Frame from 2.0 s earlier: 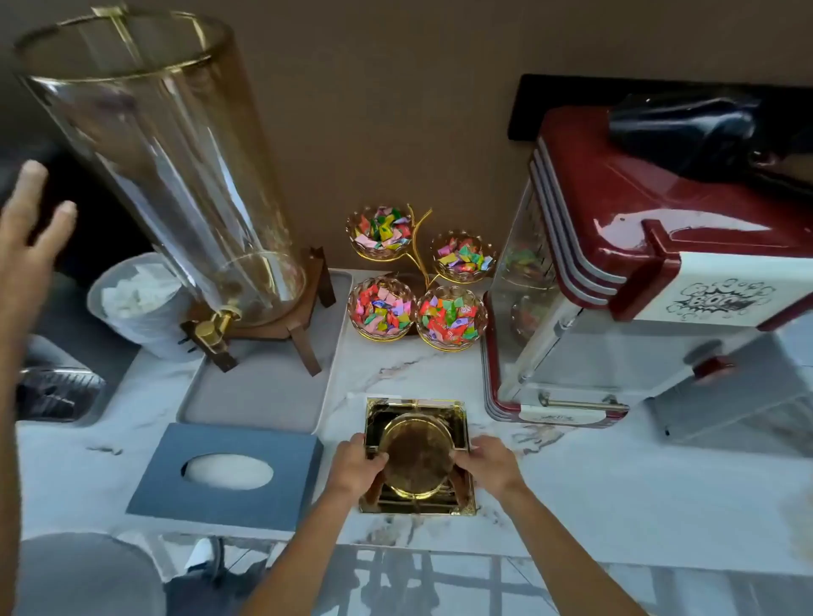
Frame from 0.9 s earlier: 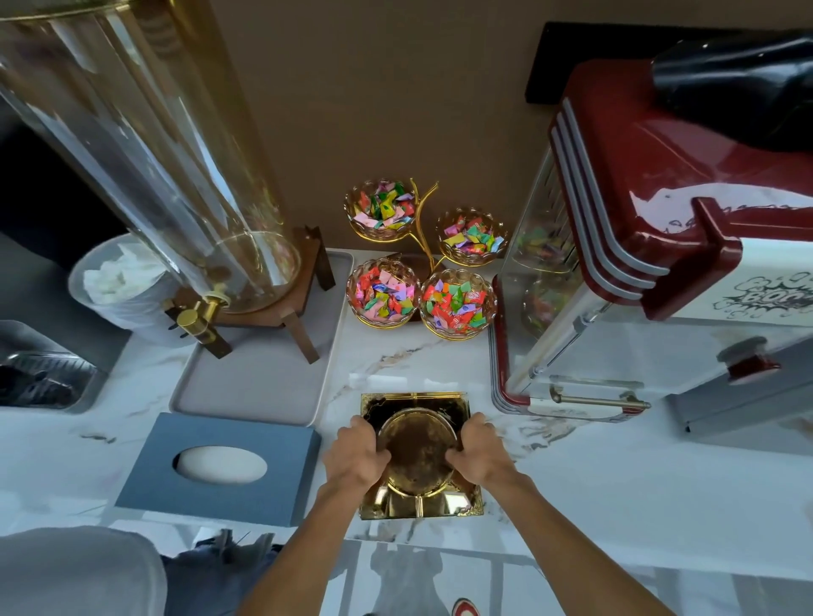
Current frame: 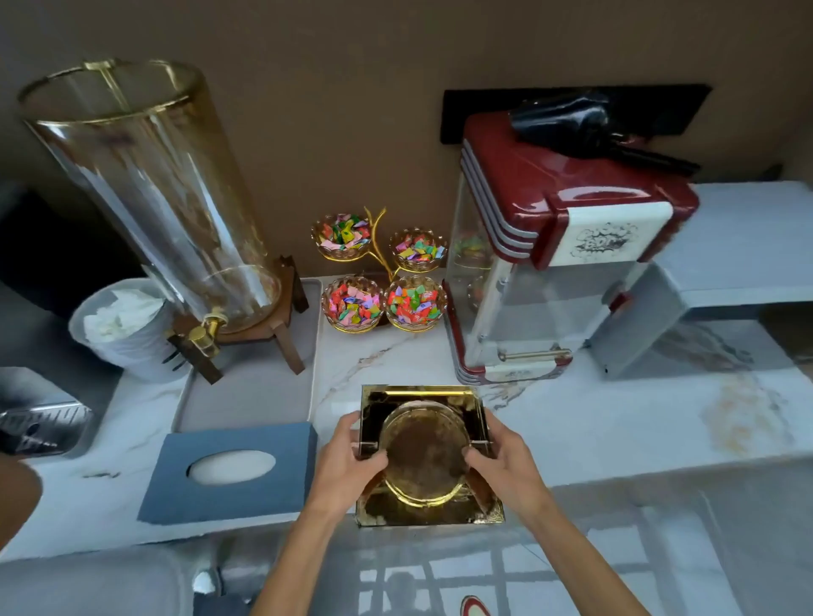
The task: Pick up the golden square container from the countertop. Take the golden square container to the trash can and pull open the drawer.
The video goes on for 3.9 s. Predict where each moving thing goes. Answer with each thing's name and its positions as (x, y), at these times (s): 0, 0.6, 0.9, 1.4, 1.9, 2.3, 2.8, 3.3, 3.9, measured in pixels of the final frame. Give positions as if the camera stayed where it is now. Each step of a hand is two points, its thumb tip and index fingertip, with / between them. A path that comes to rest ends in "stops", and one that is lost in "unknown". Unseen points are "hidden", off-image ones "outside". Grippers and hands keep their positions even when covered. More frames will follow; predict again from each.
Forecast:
golden square ashtray container: (424, 455) (583, 597) outside hidden hidden hidden hidden hidden hidden
left hand: (392, 450)/(367, 410) (524, 564)/(504, 472) outside unknown
right hand: (463, 450)/(462, 410) outside/(678, 574) outside unknown

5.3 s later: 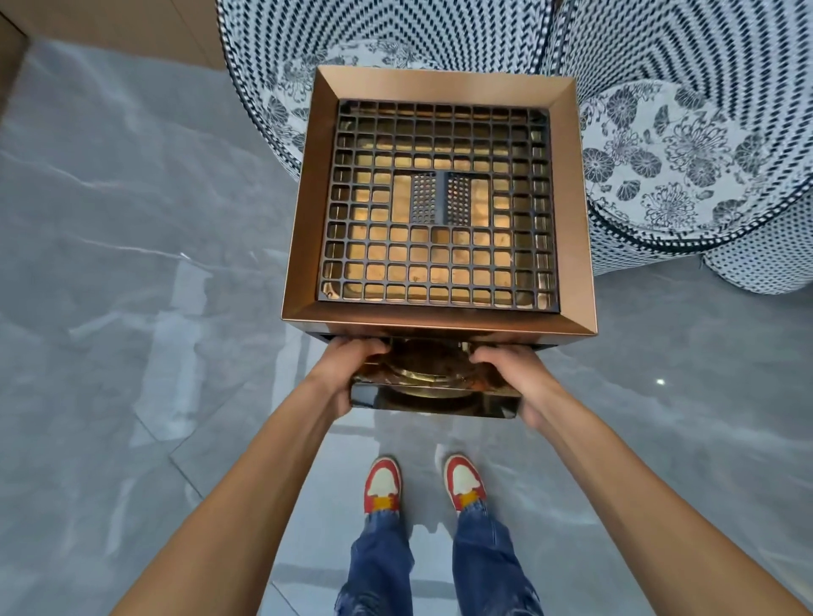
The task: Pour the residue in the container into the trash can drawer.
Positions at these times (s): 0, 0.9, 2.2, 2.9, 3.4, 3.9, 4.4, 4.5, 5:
golden square ashtray container: (432, 375) (432, 371) (432, 385) (433, 387) (431, 388) (430, 383) (429, 384) (430, 383) (431, 401)
left hand: (389, 351)/(384, 342) (387, 337)/(387, 333) (378, 362)/(381, 360) (379, 366)/(383, 368) (381, 364)/(383, 363) (379, 358)/(381, 355) (376, 356)/(380, 352) (375, 370)/(381, 372) (385, 382)/(368, 362)
right hand: (471, 357)/(475, 358) (467, 352)/(469, 352) (468, 372)/(476, 366) (465, 376)/(469, 376) (470, 376)/(473, 374) (465, 368)/(471, 367) (469, 360)/(476, 357) (469, 371)/(471, 373) (472, 382)/(480, 360)

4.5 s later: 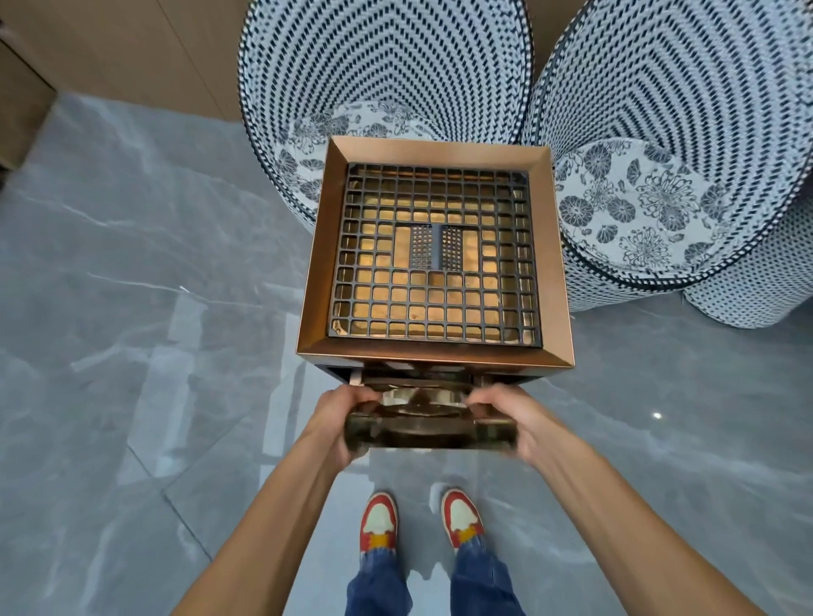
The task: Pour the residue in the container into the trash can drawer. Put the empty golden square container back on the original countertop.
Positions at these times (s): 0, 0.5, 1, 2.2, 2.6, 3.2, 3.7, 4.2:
golden square ashtray container: (428, 414) (428, 432) (428, 476) hidden hidden hidden hidden hidden
left hand: (376, 402)/(382, 404) (386, 414)/(370, 395) (386, 480)/(364, 439) unknown
right hand: (464, 403)/(465, 405) (466, 413)/(474, 392) (472, 473)/(481, 427) unknown

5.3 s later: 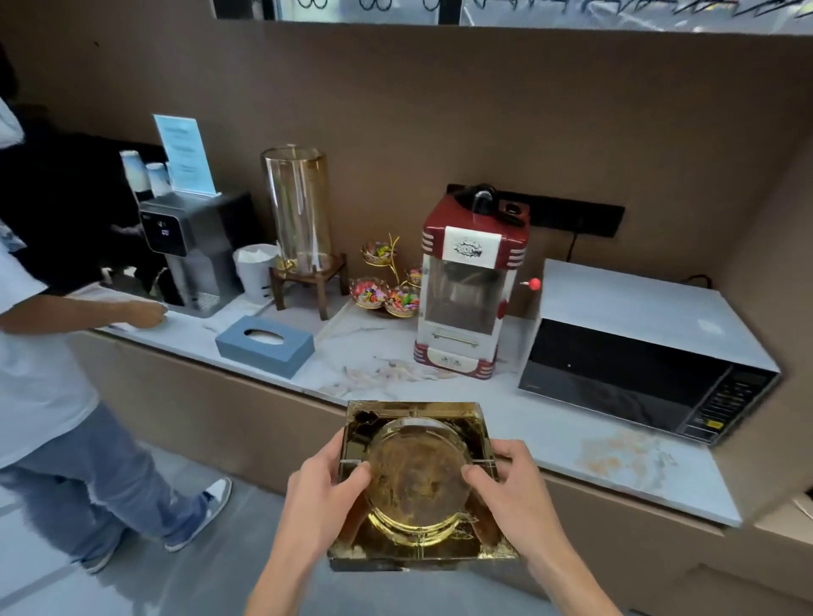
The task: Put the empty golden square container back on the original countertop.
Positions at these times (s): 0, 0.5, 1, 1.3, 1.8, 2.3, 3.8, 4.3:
golden square ashtray container: (418, 481) (347, 365) (333, 334) (336, 339) (353, 343) (357, 349) (358, 356) (358, 357)
left hand: (363, 465)/(377, 428) (314, 356)/(311, 341) (310, 324)/(303, 316) (320, 328)/(315, 320) (335, 336)/(330, 328) (341, 343)/(336, 332) (341, 347)/(340, 346) (340, 345)/(339, 346)
right hand: (464, 469)/(484, 448) (375, 355)/(390, 338) (357, 328)/(369, 325) (359, 335)/(373, 333) (372, 341)/(383, 342) (374, 347)/(387, 348) (376, 354)/(388, 354) (376, 358)/(387, 358)

